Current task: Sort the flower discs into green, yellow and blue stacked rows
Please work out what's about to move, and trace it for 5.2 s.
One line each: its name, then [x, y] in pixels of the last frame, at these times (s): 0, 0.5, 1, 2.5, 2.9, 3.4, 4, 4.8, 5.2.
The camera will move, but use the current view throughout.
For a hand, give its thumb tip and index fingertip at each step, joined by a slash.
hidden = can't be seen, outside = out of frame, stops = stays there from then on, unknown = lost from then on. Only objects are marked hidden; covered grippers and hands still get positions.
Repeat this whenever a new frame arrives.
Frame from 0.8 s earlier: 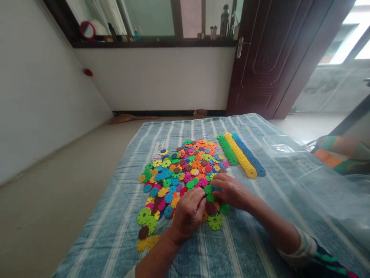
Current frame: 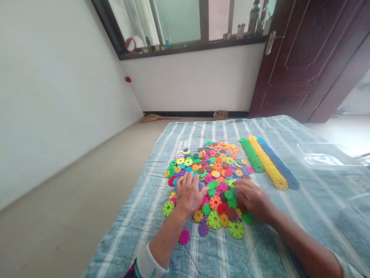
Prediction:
left hand: [204, 188]/[199, 177] [196, 183]/[198, 183] [183, 183]/[187, 180] [188, 185]/[187, 188] [223, 196]/[223, 203] [208, 184]/[208, 181] [214, 193]/[207, 182] [211, 188]/[205, 182] [209, 183]/[204, 174]
right hand: [237, 192]/[232, 193] [237, 192]/[233, 195] [237, 192]/[234, 198] [237, 193]/[233, 196] [230, 202]/[226, 199] [233, 197]/[231, 199] [234, 196]/[233, 199] stops

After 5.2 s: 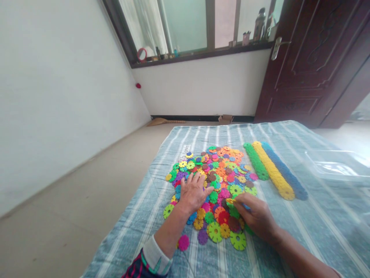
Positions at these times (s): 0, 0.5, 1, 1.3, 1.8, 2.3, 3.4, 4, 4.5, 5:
small yellow flower disc: [230, 201] [230, 202] [230, 201] [229, 201] [230, 201] [231, 193] [236, 187] [285, 187] stops
small blue flower disc: [246, 206] [245, 207] [245, 207] [245, 207] [245, 206] [244, 201] [251, 195] hidden hidden hidden
small yellow flower disc: hidden hidden hidden hidden [209, 174] [230, 187] [231, 187] stops
left hand: [212, 188]/[207, 178] [206, 184]/[202, 186] [204, 179]/[202, 178] [202, 178]/[202, 178] [205, 174]/[208, 176] [228, 187]/[229, 187] [229, 189]/[230, 189] [229, 190]/[230, 190] unknown
right hand: [236, 203]/[236, 208] [235, 203]/[235, 208] [234, 203]/[234, 208] [234, 202]/[235, 208] [235, 201]/[234, 208] [234, 196]/[234, 201] [242, 190]/[243, 195] [288, 185]/[284, 188] [291, 185]/[286, 183] [291, 191]/[289, 190]

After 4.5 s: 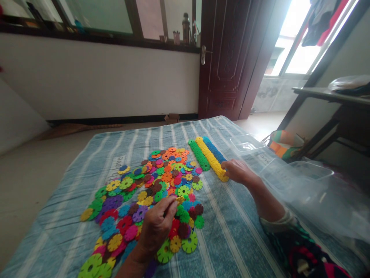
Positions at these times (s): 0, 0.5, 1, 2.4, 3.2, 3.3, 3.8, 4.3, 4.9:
right hand: [226, 173]/[223, 172] [227, 178]/[226, 177] [227, 176]/[227, 178] [228, 173]/[226, 175] [225, 179]/[226, 177] [226, 178]/[226, 177] [227, 180]/[227, 181] [198, 197]/[203, 202] [195, 187]/[192, 189]

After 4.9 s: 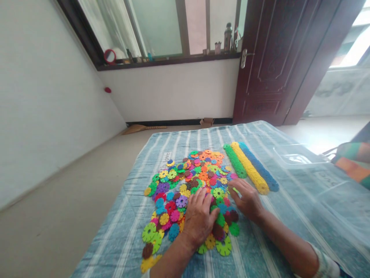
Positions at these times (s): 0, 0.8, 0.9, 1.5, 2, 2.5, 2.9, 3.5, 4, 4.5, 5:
left hand: [215, 210]/[213, 198] [212, 207]/[213, 199] [211, 203]/[212, 199] [221, 171]/[216, 166] [213, 177]/[209, 175] [219, 172]/[211, 167] [218, 178]/[211, 172] [217, 183]/[211, 177] [198, 178]/[194, 173] [205, 179]/[201, 178] [186, 173]/[187, 174]

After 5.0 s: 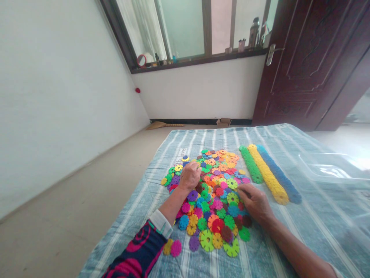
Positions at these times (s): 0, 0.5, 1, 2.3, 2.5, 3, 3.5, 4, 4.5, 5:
small yellow flower disc: [186, 159] hidden hidden [227, 198] [228, 199] [226, 198] [229, 196] [235, 193] [282, 191] [281, 196]
small blue flower disc: [186, 157] [188, 156] [191, 155] [226, 193] [228, 195] hidden hidden hidden hidden hidden
left hand: [199, 168]/[200, 169] [191, 159]/[188, 155] [190, 159]/[193, 156] [225, 199]/[226, 195] [225, 201]/[228, 199] [222, 197]/[225, 198] [226, 197]/[228, 195] [229, 198]/[229, 196] [230, 199]/[231, 200] [230, 200]/[231, 201]
right hand: [238, 190]/[236, 193] [238, 190]/[236, 192] [239, 189]/[236, 194] [226, 202]/[226, 202] [227, 201]/[229, 203] [225, 197]/[227, 201] [230, 195]/[231, 200] [237, 192]/[238, 198] [287, 189]/[281, 190] [289, 196]/[289, 194]

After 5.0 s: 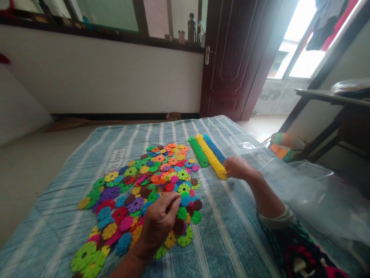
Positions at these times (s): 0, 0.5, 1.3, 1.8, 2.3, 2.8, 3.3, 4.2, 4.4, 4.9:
small yellow flower disc: hidden hidden hidden hidden [145, 182] [179, 191] [224, 173] [225, 180] stops
left hand: [180, 199]/[182, 200] [178, 201]/[182, 202] [117, 188]/[121, 179] [117, 182]/[120, 186] [145, 181]/[149, 185] [177, 194]/[180, 196] [177, 196]/[179, 195] [187, 207]/[184, 192] [187, 208]/[184, 193] [186, 207]/[184, 196]
right hand: [228, 175]/[227, 174] [224, 175]/[223, 176] [196, 192]/[199, 195] [191, 187]/[187, 182] [192, 182]/[188, 183] [180, 193]/[179, 197] [229, 171]/[223, 172] [191, 187]/[192, 192] [191, 188]/[192, 195] [192, 188]/[193, 196]

